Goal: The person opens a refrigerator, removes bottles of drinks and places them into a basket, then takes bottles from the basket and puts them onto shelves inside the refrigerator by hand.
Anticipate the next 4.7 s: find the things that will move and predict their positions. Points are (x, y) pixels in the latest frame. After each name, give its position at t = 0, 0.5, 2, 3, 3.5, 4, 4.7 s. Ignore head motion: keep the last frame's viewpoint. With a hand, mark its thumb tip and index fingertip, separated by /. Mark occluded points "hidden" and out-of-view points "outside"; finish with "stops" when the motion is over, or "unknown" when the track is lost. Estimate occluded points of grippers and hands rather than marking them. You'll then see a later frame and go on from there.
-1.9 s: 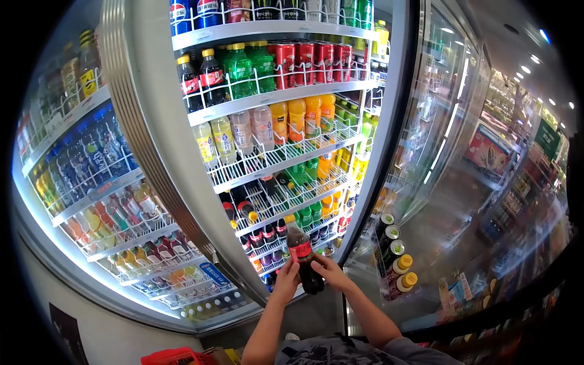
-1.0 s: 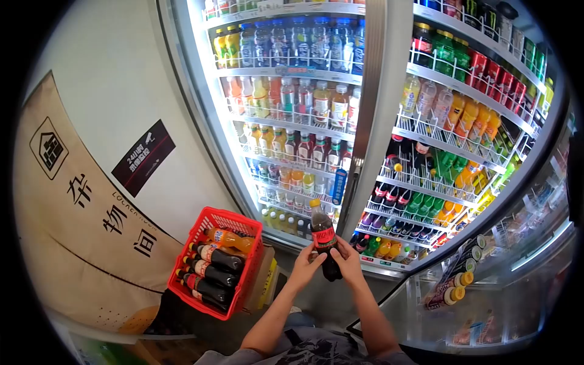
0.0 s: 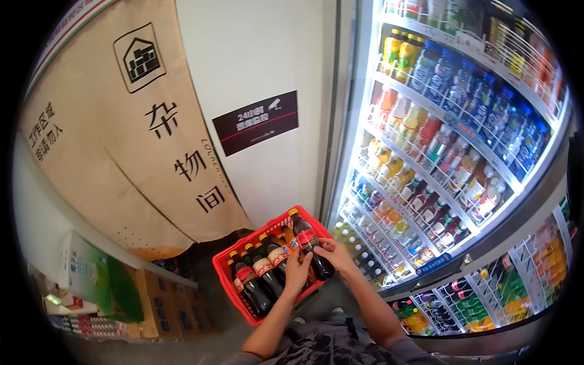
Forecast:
cola bottle with red label and yellow cap: (310, 245) (298, 248) stops
glass refrigerator door: (488, 292) (488, 292) (488, 292) hidden (538, 292) (517, 318) outside
left hand: (310, 254)/(299, 245) (306, 256)/(287, 243) (332, 245)/(332, 237) (432, 304)/(435, 296) (412, 306)/(418, 300) (419, 318)/(431, 313) outside
right hand: (316, 249)/(319, 240) (303, 250)/(306, 239) (356, 251)/(360, 237) (460, 294)/(461, 287) (454, 295)/(454, 286) (432, 357)/(428, 342) outside

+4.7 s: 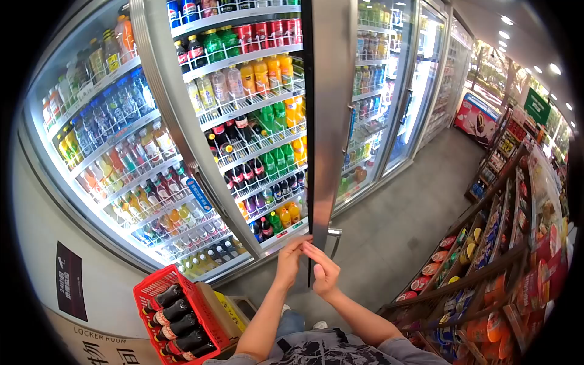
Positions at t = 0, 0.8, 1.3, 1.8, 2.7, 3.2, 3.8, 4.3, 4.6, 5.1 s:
cola bottle with red label and yellow cap: (224, 143) (224, 143) (224, 143) (224, 143) (229, 140) (242, 134) (249, 138) (268, 147) (275, 157) (259, 187)
glass refrigerator door: (323, 137) (404, 127) stops
left hand: (301, 250)/(309, 237) (290, 207)/(289, 195) (242, 167)/(240, 158) (231, 158)/(223, 153) (226, 157)/(223, 155) (232, 144)/(225, 138) (249, 145)/(246, 141) (268, 156)/(267, 152) (276, 164)/(273, 161) (263, 195)/(259, 192)
right hand: (318, 264)/(310, 249) (324, 189)/(318, 183) (287, 154)/(281, 154) (248, 157)/(248, 151) (226, 146)/(230, 134) (238, 140)/(243, 136) (253, 139)/(252, 135) (272, 155)/(273, 149) (280, 165)/(281, 157) (267, 192)/(265, 183)

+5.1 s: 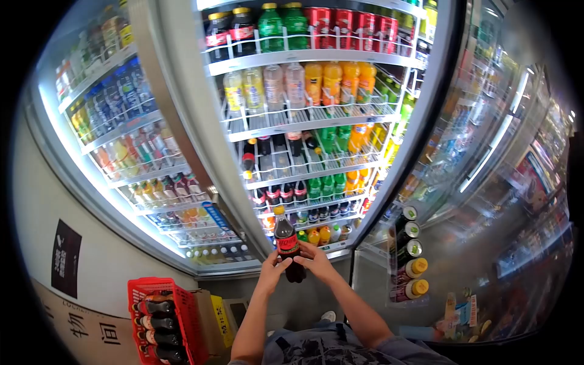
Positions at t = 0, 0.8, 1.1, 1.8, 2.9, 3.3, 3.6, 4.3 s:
cola bottle with red label and yellow cap: (288, 245) (165, 280) (141, 286) (138, 286) (148, 291) stops
left hand: (290, 259)/(287, 248) (171, 294)/(161, 285) (147, 298)/(139, 293) (140, 291)/(137, 294) (148, 290)/(146, 295) (149, 291)/(143, 293) (148, 291)/(143, 292) (153, 292)/(148, 291)
right hand: (296, 258)/(298, 239) (169, 290)/(168, 272) (145, 294)/(141, 280) (142, 287)/(137, 279) (148, 288)/(147, 282) (150, 286)/(148, 281) (153, 287)/(149, 282) (160, 286)/(154, 281)

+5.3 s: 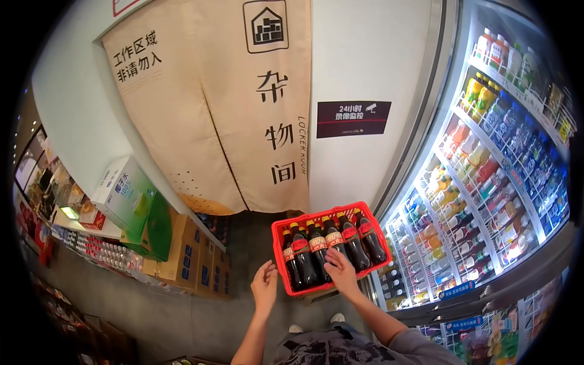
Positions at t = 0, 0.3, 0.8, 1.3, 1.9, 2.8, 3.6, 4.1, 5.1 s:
cola bottle with red label and yellow cap: (302, 254) (302, 254) (302, 254) (303, 253) (299, 246) (382, 261) (465, 302) (455, 309) (419, 324)
left hand: (275, 271)/(270, 262) (277, 269)/(274, 261) (295, 263)/(288, 253) (308, 262)/(301, 259) (306, 262)/(295, 251) (380, 274)/(380, 256) (460, 312)/(466, 298) (450, 319)/(458, 305) (407, 332)/(422, 318)
right hand: (325, 266)/(330, 249) (329, 265)/(332, 249) (315, 261)/(318, 248) (308, 259)/(312, 254) (307, 258)/(313, 247) (381, 276)/(389, 262) (478, 317)/(479, 315) (487, 311)/(471, 317) (448, 358)/(430, 362)

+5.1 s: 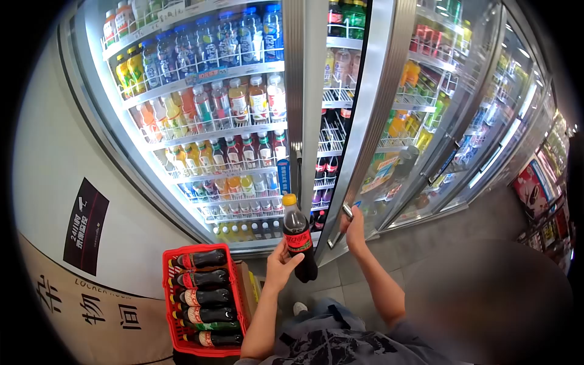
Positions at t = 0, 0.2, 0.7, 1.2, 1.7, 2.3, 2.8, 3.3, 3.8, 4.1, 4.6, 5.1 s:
cola bottle with red label and yellow cap: (298, 238) (318, 246) (377, 287) (432, 304) (453, 292) (416, 225) (380, 168) (386, 169) (403, 171) (393, 164) (358, 133) (342, 119)
glass refrigerator door: (406, 123) (401, 133) (423, 173) (467, 197) (490, 191) stops
left hand: (302, 256)/(291, 235) (320, 264)/(307, 239) (375, 305)/(366, 278) (425, 318)/(424, 292) (446, 306)/(445, 281) (410, 237)/(404, 220) (379, 178)/(371, 165) (383, 177)/(379, 169) (402, 180)/(395, 171) (392, 175)/(383, 167) (359, 146)/(352, 138) (343, 129)/(335, 119)
right hand: (355, 204)/(352, 225) (373, 225)/(365, 245) (427, 270)/(414, 285) (463, 298)/(456, 298) (494, 302)/(498, 301) (418, 238)/(424, 219) (383, 178)/(386, 166) (389, 176)/(393, 166) (405, 179)/(408, 171) (398, 172)/(399, 164) (363, 143)/(364, 132) (345, 130)/(348, 116)

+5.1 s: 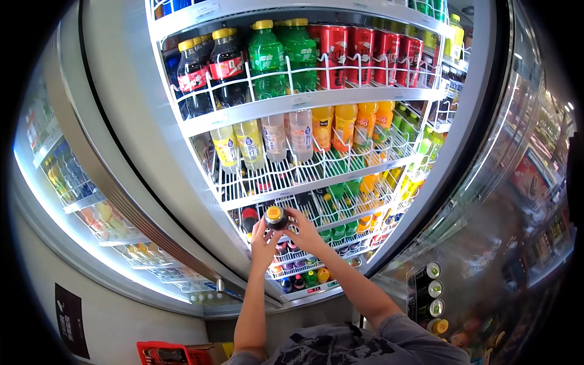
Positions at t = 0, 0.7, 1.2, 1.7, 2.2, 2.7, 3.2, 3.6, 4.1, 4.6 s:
cola bottle with red label and yellow cap: (276, 220) (272, 212) (269, 204) (267, 211) (267, 211) (267, 211) (267, 211) (267, 211) hidden hidden
left hand: (280, 233)/(270, 217) (278, 222)/(262, 211) (270, 212)/(258, 205) (280, 228)/(264, 217) (288, 250)/(281, 241) (297, 304)/(291, 292) (245, 353)/(238, 341) outside/(187, 361) outside outside
right hand: (285, 231)/(287, 210) (278, 223)/(281, 204) (273, 209)/(277, 200) (281, 223)/(287, 205) (298, 250)/(300, 237) (311, 296)/(311, 283) (269, 338)/(265, 325) outside/(195, 355) outside outside

